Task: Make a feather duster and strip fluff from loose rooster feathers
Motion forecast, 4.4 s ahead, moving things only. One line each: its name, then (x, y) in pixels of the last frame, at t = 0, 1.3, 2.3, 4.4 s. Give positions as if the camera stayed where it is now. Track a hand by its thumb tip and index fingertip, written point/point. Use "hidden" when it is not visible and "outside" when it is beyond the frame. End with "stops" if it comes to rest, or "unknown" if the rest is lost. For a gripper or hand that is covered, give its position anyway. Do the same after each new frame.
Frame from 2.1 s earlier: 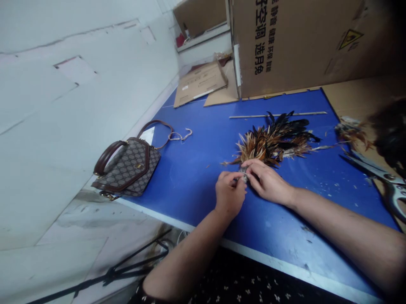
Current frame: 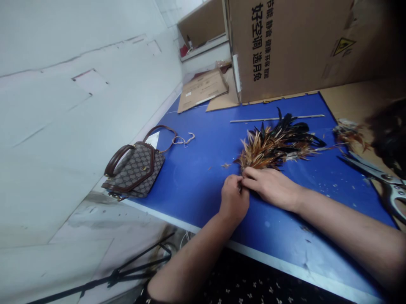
brown and black feather duster on a stick: (266, 146) (281, 150) (258, 119) (256, 44)
left hand: (244, 185)/(245, 183) (249, 184)/(251, 189) (250, 174)/(253, 184) (255, 126)/(264, 135)
right hand: (248, 185)/(242, 187) (245, 175)/(251, 178) (259, 172)/(260, 181) (263, 169)/(260, 168)

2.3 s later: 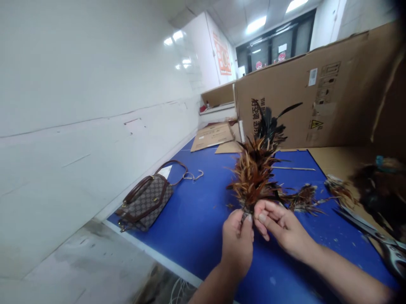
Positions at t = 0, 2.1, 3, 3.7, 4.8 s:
brown and black feather duster on a stick: (255, 171) (252, 129) (287, 128) (316, 133) (234, 162)
left hand: (251, 215)/(254, 226) (253, 176)/(260, 184) (277, 199)/(281, 198) (270, 196)/(278, 200) (207, 169)/(213, 168)
right hand: (256, 212)/(258, 221) (263, 213)/(260, 212) (279, 192)/(282, 195) (279, 196)/(275, 196) (283, 199)/(276, 197)

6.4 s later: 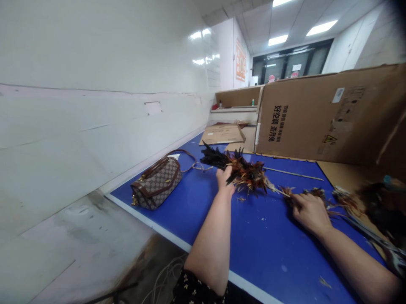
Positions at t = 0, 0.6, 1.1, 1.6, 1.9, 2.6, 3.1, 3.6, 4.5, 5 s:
brown and black feather duster on a stick: (245, 172) (242, 183) (255, 178) (260, 183) (260, 183) (260, 186) (261, 186) (263, 190) stops
small bunch of black feathers: hidden hidden (265, 129) (228, 152) (224, 154) (223, 161) (224, 163) (226, 164) (228, 168) (232, 170)
left hand: (232, 166)/(228, 167) (230, 172)/(227, 172) (241, 170)/(239, 167) (247, 170)/(244, 167) (247, 170)/(244, 168) (250, 171)/(245, 169) (250, 172)/(246, 168) (252, 175)/(248, 168) (251, 178)/(250, 176) (253, 180)/(253, 176)

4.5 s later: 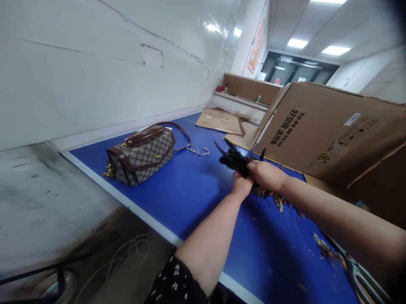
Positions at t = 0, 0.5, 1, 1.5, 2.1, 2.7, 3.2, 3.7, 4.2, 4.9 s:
brown and black feather duster on a stick: (261, 189) (262, 191) (256, 188) (255, 185) (254, 175) (323, 140) outside (376, 171) (344, 164) (325, 157)
left hand: (254, 176)/(254, 173) (255, 178)/(256, 175) (255, 176)/(254, 171) (252, 176)/(251, 172) (243, 167)/(235, 162) (255, 175)/(250, 174) unknown
right hand: (253, 173)/(251, 176) (254, 175)/(252, 177) (251, 176)/(249, 178) (254, 174)/(251, 173) (286, 210)/(279, 208) (312, 198)/(297, 195) (328, 214)/(311, 210) (316, 214)/(299, 206) (296, 214)/(286, 212) (297, 215)/(283, 210)

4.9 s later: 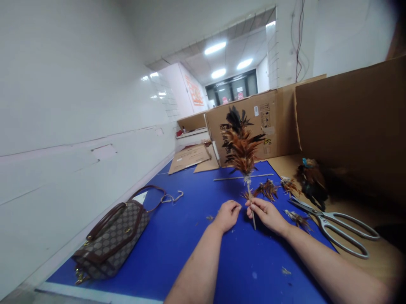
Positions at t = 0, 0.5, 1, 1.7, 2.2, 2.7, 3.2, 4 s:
brown and black feather duster on a stick: (242, 150) (256, 143) (242, 147) (228, 153) (233, 150) (259, 133) (271, 130) (280, 136)
left hand: (241, 207)/(243, 210) (251, 213)/(254, 208) (227, 197)/(225, 190) (223, 177)/(226, 178) (206, 183)/(209, 183) (203, 225)/(186, 214) (261, 217)/(248, 194) (283, 281)/(288, 242)
right hand: (250, 205)/(246, 206) (253, 202)/(249, 202) (250, 206)/(246, 202) (248, 209)/(245, 206) (251, 204)/(249, 206) (255, 197)/(253, 198) (263, 192)/(261, 193) (267, 187)/(266, 192)

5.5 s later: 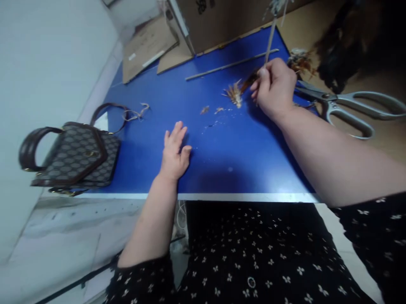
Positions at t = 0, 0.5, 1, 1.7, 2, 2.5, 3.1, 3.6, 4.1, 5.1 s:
brown and black feather duster on a stick: (277, 8) outside outside outside outside outside outside outside outside outside
left hand: (187, 148)/(185, 128) (232, 212)/(248, 177) (198, 166)/(185, 130) (223, 94)/(218, 77) (232, 104)/(235, 87) (279, 153)/(305, 132) (266, 116)/(267, 82) (308, 184)/(330, 132) (266, 112)/(254, 70) (255, 109)/(246, 80)
right hand: (256, 68)/(255, 77) (257, 68)/(254, 76) (256, 70)/(255, 78) (252, 75)/(248, 85) (244, 85)/(244, 90) (241, 89)/(240, 92) (243, 89)/(243, 92) (241, 89)/(240, 90) (245, 87)/(245, 88) (249, 79)/(248, 85)

